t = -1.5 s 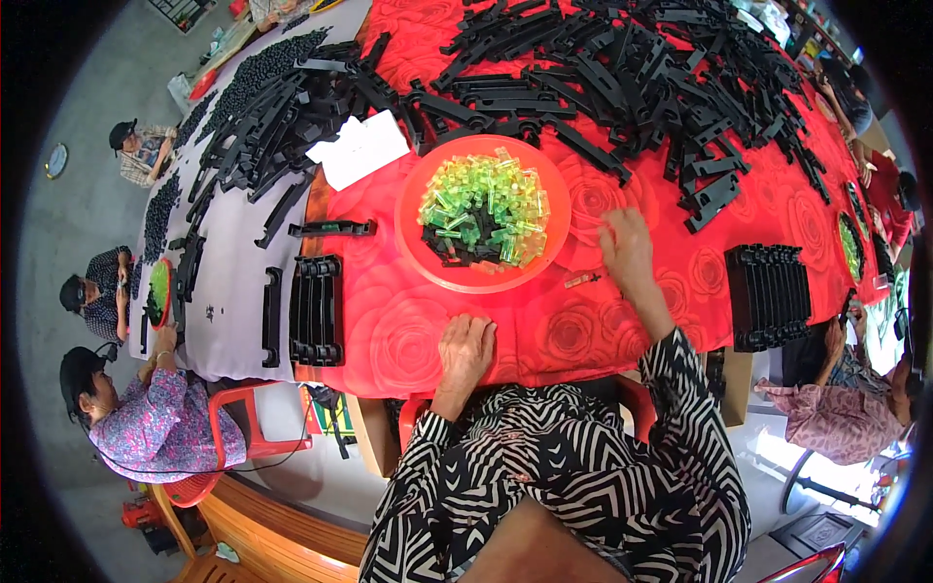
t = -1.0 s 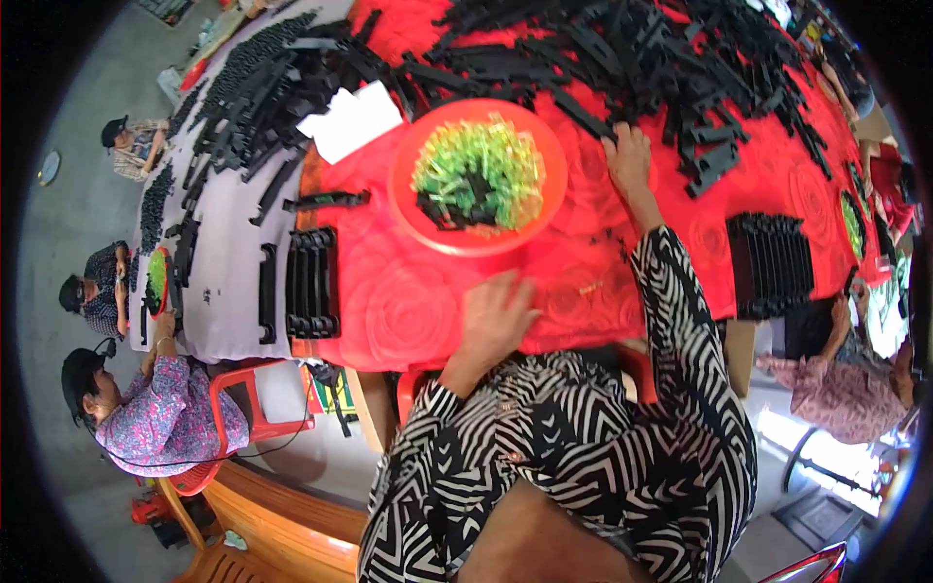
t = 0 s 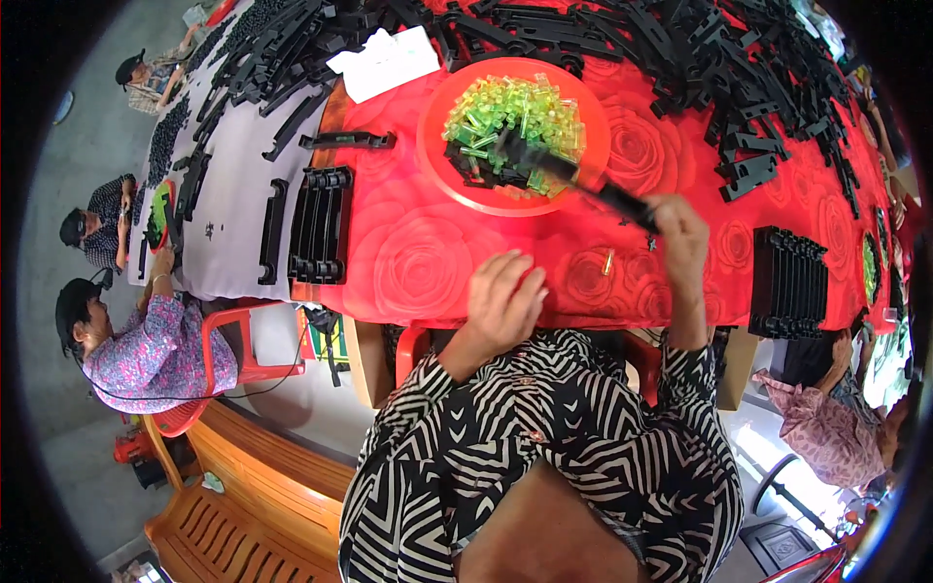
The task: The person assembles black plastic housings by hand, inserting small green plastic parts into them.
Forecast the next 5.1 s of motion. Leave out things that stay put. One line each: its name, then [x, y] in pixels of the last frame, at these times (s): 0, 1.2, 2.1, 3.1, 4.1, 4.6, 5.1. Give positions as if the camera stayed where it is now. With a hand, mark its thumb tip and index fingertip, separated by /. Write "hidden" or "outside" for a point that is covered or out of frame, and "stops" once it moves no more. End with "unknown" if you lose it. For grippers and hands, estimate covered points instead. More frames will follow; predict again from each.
long black plastic housing: [580, 178] [502, 263] [499, 274] stops
small translucent green vial: [608, 264] hidden [516, 290] hidden hidden hidden hidden
left hand: [544, 294]/[538, 267] [478, 279]/[461, 248] [502, 299]/[497, 278] [497, 295]/[492, 274] [493, 292]/[483, 269] [492, 291]/[482, 270] [480, 277]/[466, 242]
right hand: [658, 208]/[646, 203] [577, 255]/[583, 237] [524, 292]/[527, 285] [512, 273]/[520, 271] [508, 267]/[526, 253] [515, 273]/[529, 256] [520, 279]/[527, 267]

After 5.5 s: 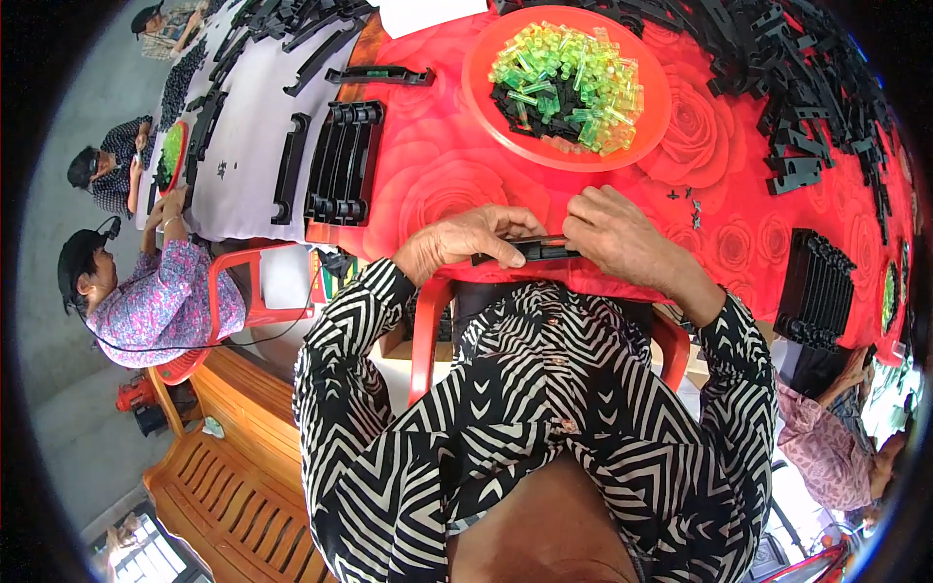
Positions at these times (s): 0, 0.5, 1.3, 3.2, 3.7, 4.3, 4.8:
long black plastic housing: [542, 249] [540, 249] [536, 229] [542, 218] [544, 222] [532, 217] [534, 219]
small black plastic clip: hidden hidden hidden hidden [550, 217] [511, 216] [532, 216]
left hand: [518, 269]/[546, 241] [527, 266]/[541, 242] [513, 242]/[516, 208] [514, 232]/[513, 198] [538, 219]/[536, 199] [492, 219]/[494, 206] [530, 226]/[525, 211]
right hand: [572, 248]/[579, 238] [568, 243]/[568, 227] [555, 229]/[567, 220] [604, 121]/[607, 115] [561, 214]/[566, 203] [555, 216]/[553, 206] [552, 222]/[546, 212]

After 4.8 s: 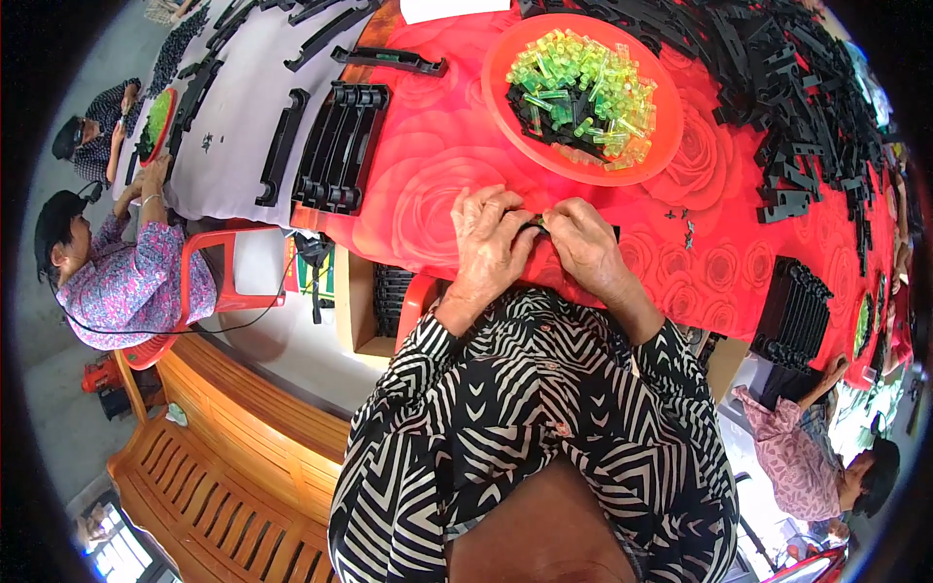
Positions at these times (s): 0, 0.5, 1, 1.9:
small black plastic clip: [534, 222] [526, 221] [517, 221] [513, 222]
left hand: [530, 231]/[527, 216] [544, 229]/[545, 221] [522, 234]/[523, 208] [521, 233]/[509, 208]

